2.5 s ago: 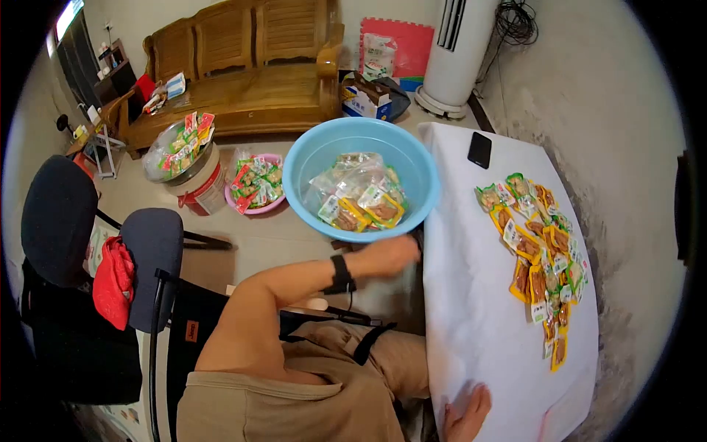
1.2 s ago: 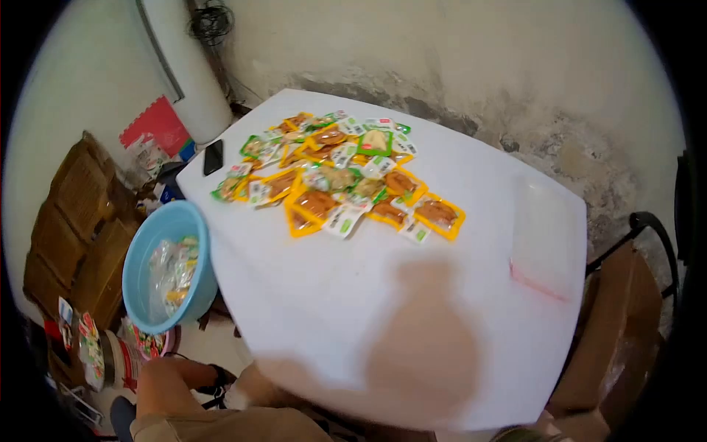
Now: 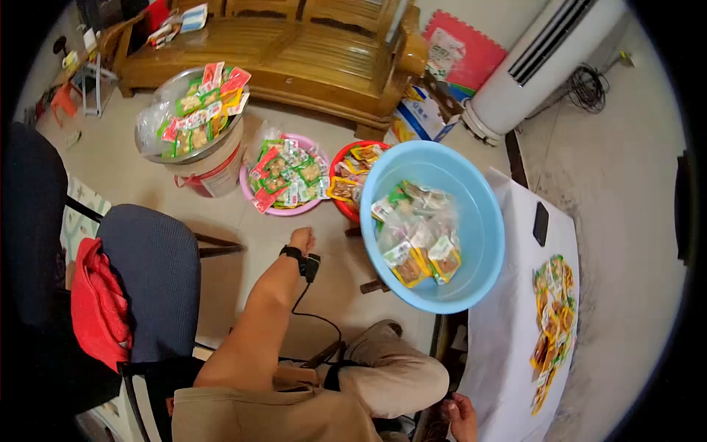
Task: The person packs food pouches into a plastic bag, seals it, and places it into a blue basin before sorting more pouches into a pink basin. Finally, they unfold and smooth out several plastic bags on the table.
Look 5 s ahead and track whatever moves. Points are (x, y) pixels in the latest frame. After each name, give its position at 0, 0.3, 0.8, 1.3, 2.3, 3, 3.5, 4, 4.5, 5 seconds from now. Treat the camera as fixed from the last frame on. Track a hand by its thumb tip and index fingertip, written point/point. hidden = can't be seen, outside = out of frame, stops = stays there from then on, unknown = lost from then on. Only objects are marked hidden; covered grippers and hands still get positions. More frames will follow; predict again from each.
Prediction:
pink plastic basin: (286, 175) (286, 175) (284, 175) (281, 212) (295, 283) (293, 268) (294, 277) (301, 285) (278, 283) (460, 398)
bundle of clear plastic bags: (268, 137) (268, 137) (266, 135) (262, 168) (321, 247) (313, 228) (320, 220) (350, 224) (351, 212) (579, 370)
left hand: (309, 223)/(310, 229) (337, 217)/(336, 220) (280, 207)/(283, 208) (268, 242)/(270, 249) (247, 275)/(249, 279) (246, 267)/(246, 268) (238, 264)/(241, 260) (220, 261)/(231, 259) (189, 252)/(199, 241) outside/(424, 441)
right hand: (454, 406)/(457, 397) (466, 357)/(478, 350) (455, 345)/(457, 339) (468, 346)/(469, 341) (347, 299)/(355, 290) (336, 286)/(345, 275) (349, 277)/(361, 255) (365, 286)/(376, 265) (357, 285)/(358, 264) (506, 372)/(504, 361)

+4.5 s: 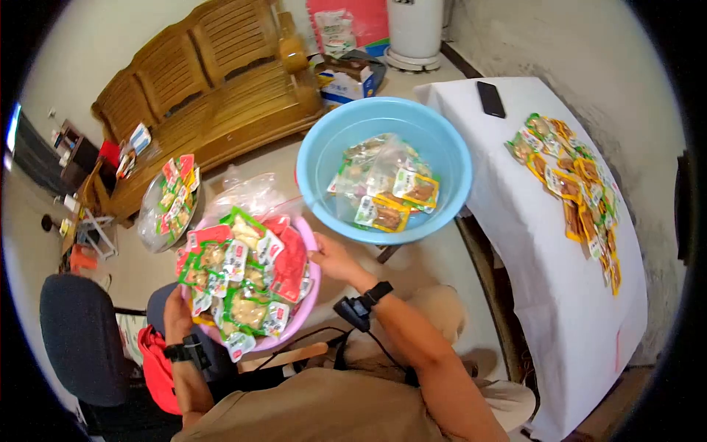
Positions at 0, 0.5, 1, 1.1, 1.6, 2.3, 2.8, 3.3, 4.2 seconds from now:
pink plastic basin: (251, 278) (355, 302) (472, 290) (492, 293) (507, 325) (519, 345) stops
bundle of clear plastic bags: (247, 197) (590, 234) (642, 279) (640, 284) (621, 355) (611, 374) stops
bunch of green and red food pouches: hidden hidden hidden hidden hidden (568, 280) (568, 280) (566, 278) (552, 273)
left hand: (185, 284)/(190, 275) (226, 402)/(220, 326) (379, 167)/(411, 177) (427, 164)/(453, 174) (502, 197)/(514, 205) (506, 248)/(542, 188) (414, 305)/(512, 295) (449, 300)/(545, 250) (470, 286)/(561, 246)
right hand: (309, 251)/(303, 234) (472, 263)/(463, 251) (557, 406)/(570, 381) (555, 412)/(570, 392) outside/(532, 440) outside (432, 372)/(540, 357) (489, 355)/(590, 306) (512, 322)/(596, 262)

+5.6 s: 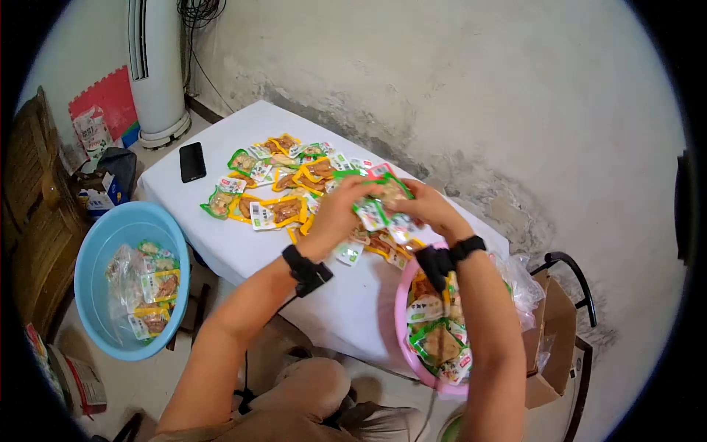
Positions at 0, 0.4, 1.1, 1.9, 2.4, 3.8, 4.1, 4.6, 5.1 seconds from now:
bunch of green and red food pouches: (379, 199) (292, 174) (277, 176) stops
bunch of green food pouches: hidden hidden (465, 314) (460, 298) (461, 267) (343, 217) stops
bunch of green and white food pouches: hidden hidden hidden hidden (449, 351) (464, 346) (462, 340) (453, 331) (439, 314)
left hand: (371, 208)/(378, 186) (280, 184)/(285, 165) (420, 354)/(455, 296) (451, 325)/(466, 282) (454, 288)/(452, 239) (434, 358)/(462, 298) (436, 358)/(474, 309) (444, 338)/(462, 282) (451, 297)/(448, 272)
right hand: (390, 204)/(392, 185) (395, 206)/(398, 182) (457, 366)/(489, 319) (455, 326)/(471, 289) (468, 299)/(485, 246) (490, 366)/(520, 318) (468, 368)/(504, 326) (456, 352)/(476, 317) (445, 311)/(452, 285)

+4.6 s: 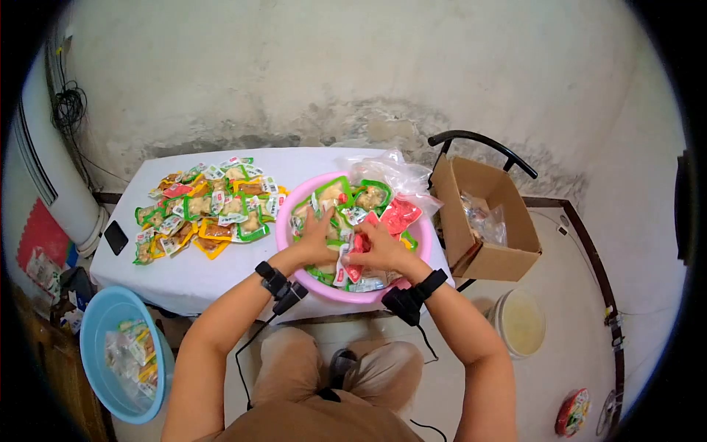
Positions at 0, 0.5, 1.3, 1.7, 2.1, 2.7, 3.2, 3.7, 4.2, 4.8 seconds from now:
bunch of green and white food pouches: (347, 248) (325, 239) (214, 198) (223, 203) (217, 201) stops
bunch of red, green and yellow food pouches: hidden hidden (376, 222) (376, 222) (376, 222) (368, 219) (349, 223) (324, 224) (326, 231) (289, 197)
left hand: (343, 258)/(330, 204) (321, 220)/(315, 202) (205, 193)/(197, 172) (203, 196)/(189, 175) (235, 273)/(222, 242) (346, 232)/(333, 186) (352, 239)/(336, 192) (335, 238)/(314, 195) (335, 229)/(323, 200) (304, 206)/(281, 170)
right hand: (345, 261)/(358, 224) (307, 231)/(317, 209) (208, 192)/(235, 167) (320, 164)/(326, 146) (425, 251)/(439, 232) (380, 224)/(380, 223) (350, 221)/(357, 216) (322, 224)/(331, 205) (327, 212)/(340, 196) (289, 186)/(290, 158)

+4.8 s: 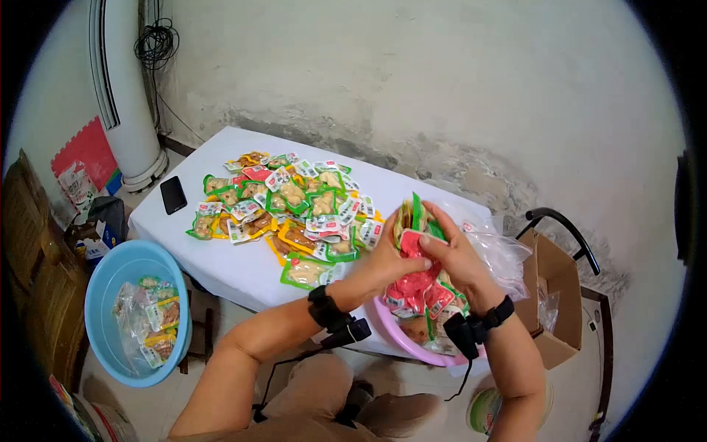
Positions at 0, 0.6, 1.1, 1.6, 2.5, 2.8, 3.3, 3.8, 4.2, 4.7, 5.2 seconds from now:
bunch of red, green and yellow food pouches: (415, 245) (309, 196) (317, 214) (316, 226) stops
bunch of silver and green food pouches: hidden hidden (437, 318) (451, 326) (449, 314) (458, 302) (319, 188) (267, 197) stops
left hand: (427, 260)/(409, 209) (316, 204)/(303, 157) (321, 223)/(304, 178) (414, 323)/(436, 279) (423, 325)/(434, 266) (443, 319)/(446, 248) (320, 205)/(311, 137) (261, 206)/(260, 173) (259, 207)/(256, 177) (398, 267)/(411, 225) (437, 270)/(440, 246)
right hand: (422, 236)/(426, 202) (312, 184)/(316, 170) (449, 205)/(444, 191) (468, 317)/(477, 309) (444, 310)/(443, 284) (455, 298)/(455, 262) (323, 180)/(320, 149) (281, 182)/(293, 169) (336, 229)/(348, 202) (457, 298)/(451, 297) (456, 284)/(453, 277)

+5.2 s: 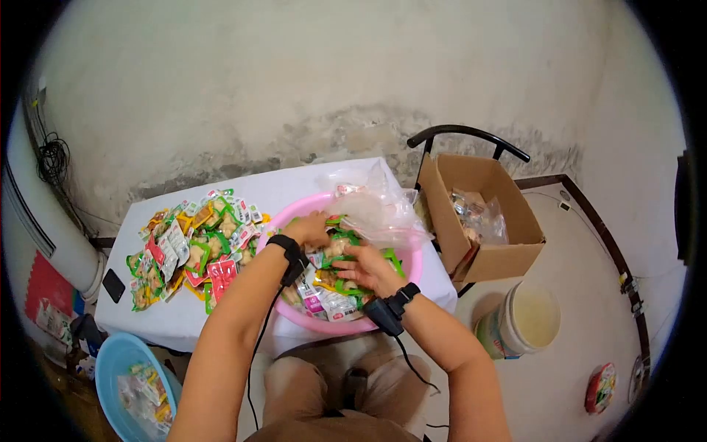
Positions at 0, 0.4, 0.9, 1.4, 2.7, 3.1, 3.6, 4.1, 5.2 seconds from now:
bundle of clear plastic bags: (379, 210) (379, 210) (379, 210) (379, 210) (379, 210) (379, 210) (381, 213) (374, 196) (223, 176)
bunch of yellow and green food pouches: (336, 234) (331, 231) (272, 217) (163, 235) stops
left hand: (328, 240)/(325, 217) (318, 218)/(320, 204) (258, 220)/(259, 222) (157, 239)/(159, 237) (176, 272)/(169, 255) (320, 289)/(325, 229) (370, 255)/(382, 196) (359, 208)/(359, 191) (200, 190)/(207, 184)
right hand: (344, 246)/(344, 240) (345, 244)/(343, 239) (346, 247)/(343, 242) (345, 249)/(342, 245) (392, 286)/(392, 263) (397, 293)/(425, 237) (392, 251)/(395, 203) (405, 265)/(418, 247) (398, 274)/(391, 279)

